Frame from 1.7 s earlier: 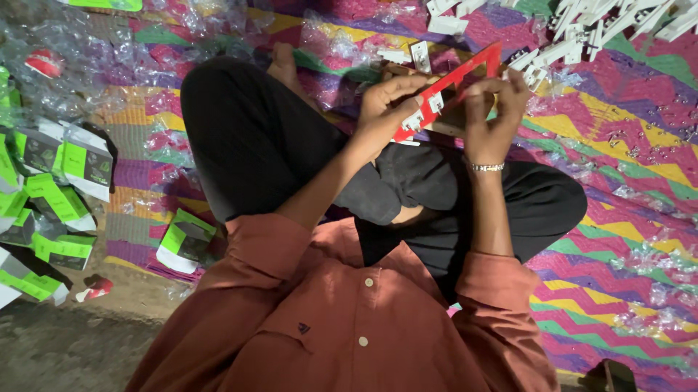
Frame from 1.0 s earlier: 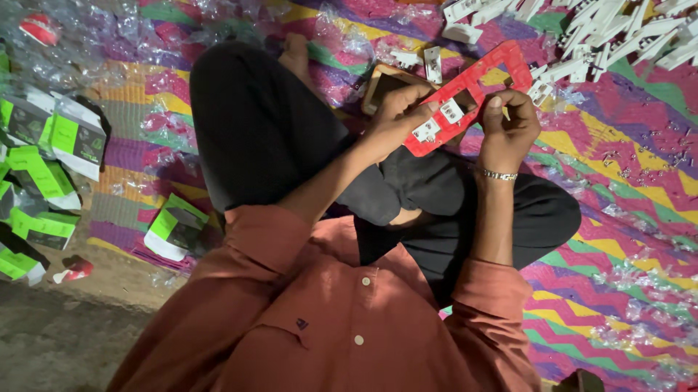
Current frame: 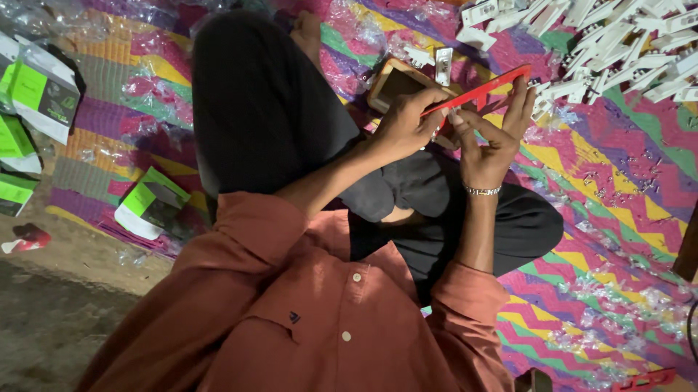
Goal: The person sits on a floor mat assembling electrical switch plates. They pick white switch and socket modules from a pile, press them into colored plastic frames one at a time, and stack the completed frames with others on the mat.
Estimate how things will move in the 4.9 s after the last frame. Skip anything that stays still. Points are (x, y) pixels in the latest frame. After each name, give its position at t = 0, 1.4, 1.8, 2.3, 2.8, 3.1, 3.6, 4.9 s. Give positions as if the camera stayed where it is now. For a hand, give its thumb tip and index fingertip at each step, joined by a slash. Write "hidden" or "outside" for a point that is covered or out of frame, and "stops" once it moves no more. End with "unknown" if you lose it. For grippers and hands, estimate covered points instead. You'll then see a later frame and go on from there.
red plastic switch plate frame: (471, 96) (477, 87) (479, 93) (485, 100) (484, 101) (485, 99) (492, 100) (462, 94)
left hand: (445, 109)/(452, 99) (444, 112)/(451, 96) (441, 118)/(450, 101) (441, 121)/(450, 103) (444, 122)/(453, 106) (443, 123)/(454, 105) (446, 128)/(458, 109) (436, 116)/(447, 99)
right hand: (453, 118)/(462, 107) (457, 108)/(464, 103) (468, 109)/(475, 105) (473, 115)/(478, 111) (470, 118)/(477, 112) (469, 114)/(475, 111) (473, 113)/(481, 110) (447, 109)/(460, 101)

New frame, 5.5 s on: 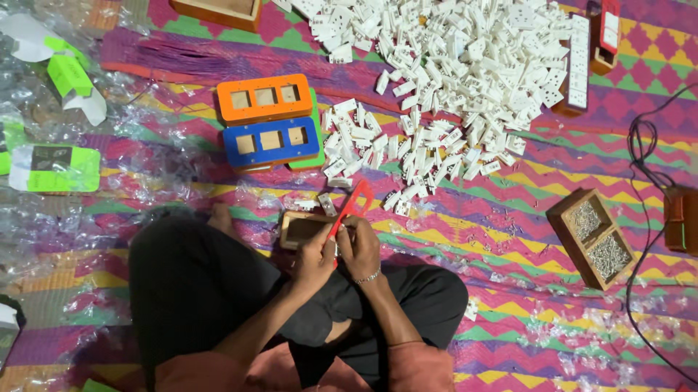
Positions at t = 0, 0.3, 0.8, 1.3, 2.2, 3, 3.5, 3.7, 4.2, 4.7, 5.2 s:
red plastic switch plate frame: (348, 216) (348, 217) (335, 220) (332, 218) (336, 211) (346, 222) (351, 246) (352, 248) (348, 224) (317, 195) (350, 219)
white switch module: hidden hidden hidden hidden (335, 214) (365, 226) (355, 241) (356, 243) (348, 224) (314, 199) (350, 219)
left hand: (332, 239)/(338, 224) (332, 242)/(338, 224) (340, 252)/(311, 202) (321, 249)/(309, 200) (326, 243)/(317, 196) (329, 252)/(333, 205) (334, 265)/(353, 216) (335, 267)/(356, 219) (333, 258)/(341, 224) (320, 230)/(285, 186) (331, 250)/(334, 217)
right hand: (342, 228)/(346, 222) (347, 226)/(352, 223) (344, 234)/(350, 217) (376, 209)/(381, 188) (344, 236)/(341, 225) (374, 217)/(367, 209) (362, 226)/(357, 222) (359, 227)/(355, 219) (453, 202)/(455, 196) (463, 223)/(469, 217) (461, 206)/(460, 206)

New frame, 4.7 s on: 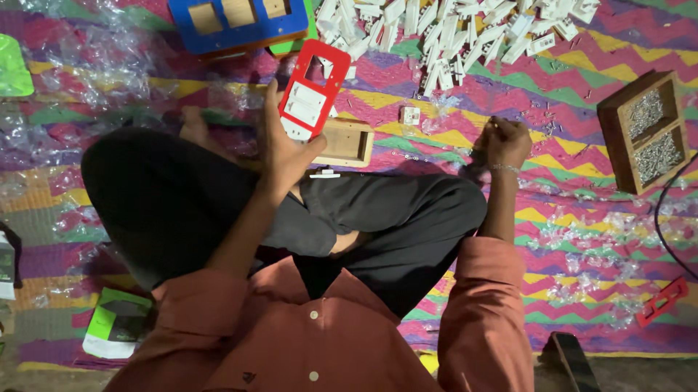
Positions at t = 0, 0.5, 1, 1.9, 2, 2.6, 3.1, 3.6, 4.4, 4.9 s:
red plastic switch plate frame: (312, 93) (355, 122) (364, 138) (364, 141) (364, 142) (359, 146) (347, 131) (309, 99) (314, 111) (330, 117)
white switch module: (310, 98) (355, 122) (364, 139) (357, 146) (357, 147) (361, 148) (347, 135) (312, 103) (315, 107) (332, 115)
left hand: (320, 136)/(272, 81) (334, 158)/(335, 120) (346, 174)/(354, 132) (345, 176)/(351, 129) (344, 177)/(351, 129) (339, 167)/(358, 135) (333, 165)/(336, 121) (307, 132)/(314, 104) (312, 127)/(327, 122) (323, 130)/(344, 126)
right hand: (488, 122)/(496, 113) (489, 101)/(488, 101) (375, 132)/(379, 122) (371, 139)/(366, 129) (371, 139)/(366, 131) (366, 140)/(373, 135) (399, 119)/(426, 90) (514, 140)/(522, 134) (522, 121)/(525, 126) (351, 117)/(348, 114)

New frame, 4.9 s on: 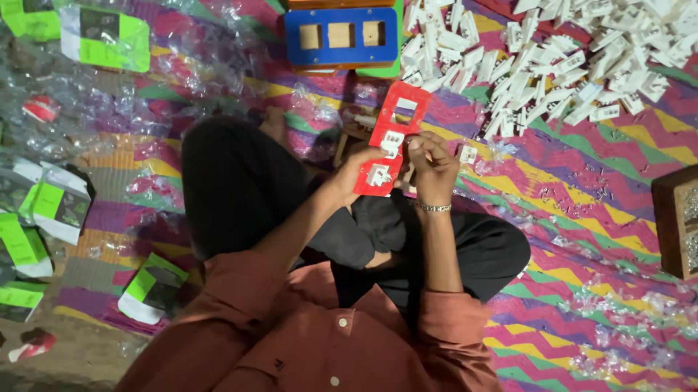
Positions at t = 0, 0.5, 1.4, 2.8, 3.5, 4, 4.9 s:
red plastic switch plate frame: (392, 139) (396, 138) (395, 137) (360, 133) (376, 143) stops
white switch module: (393, 138) (399, 139) (397, 137) (362, 131) (378, 143) stops
left hand: (382, 149)/(401, 150) (385, 151)/(400, 152) (384, 148)/(402, 150) (351, 150)/(366, 145) (364, 159)/(384, 159) (363, 157)/(384, 156) (361, 153)/(382, 155)
right hand: (412, 143)/(410, 140) (413, 144)/(415, 139) (408, 148)/(414, 134) (433, 135)/(436, 136) (395, 148)/(394, 146) (395, 148)/(395, 146) (384, 150)/(391, 140)

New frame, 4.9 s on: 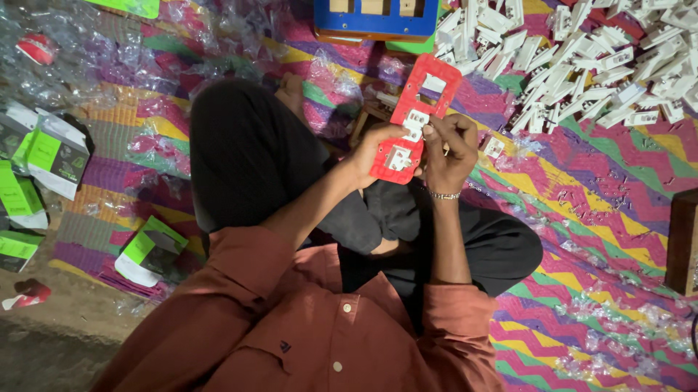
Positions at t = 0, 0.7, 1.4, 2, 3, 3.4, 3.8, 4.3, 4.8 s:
red plastic switch plate frame: (416, 119) (431, 123) (380, 79) (370, 82) (422, 124) (417, 123) (416, 126) (412, 120) (407, 114)
left hand: (402, 129)/(420, 134) (418, 149)/(416, 117) (386, 112)/(371, 84) (382, 106)/(366, 81) (409, 136)/(424, 139) (405, 131)/(418, 138) (408, 125)/(424, 135) (402, 118)/(421, 128) (399, 116)/(422, 125)
right hand: (427, 128)/(435, 119) (444, 126)/(431, 122) (417, 152)/(417, 140) (434, 157)/(436, 148) (438, 136)/(439, 133) (437, 129)/(444, 125) (432, 127)/(446, 126) (443, 129)/(440, 116) (456, 133)/(459, 104)

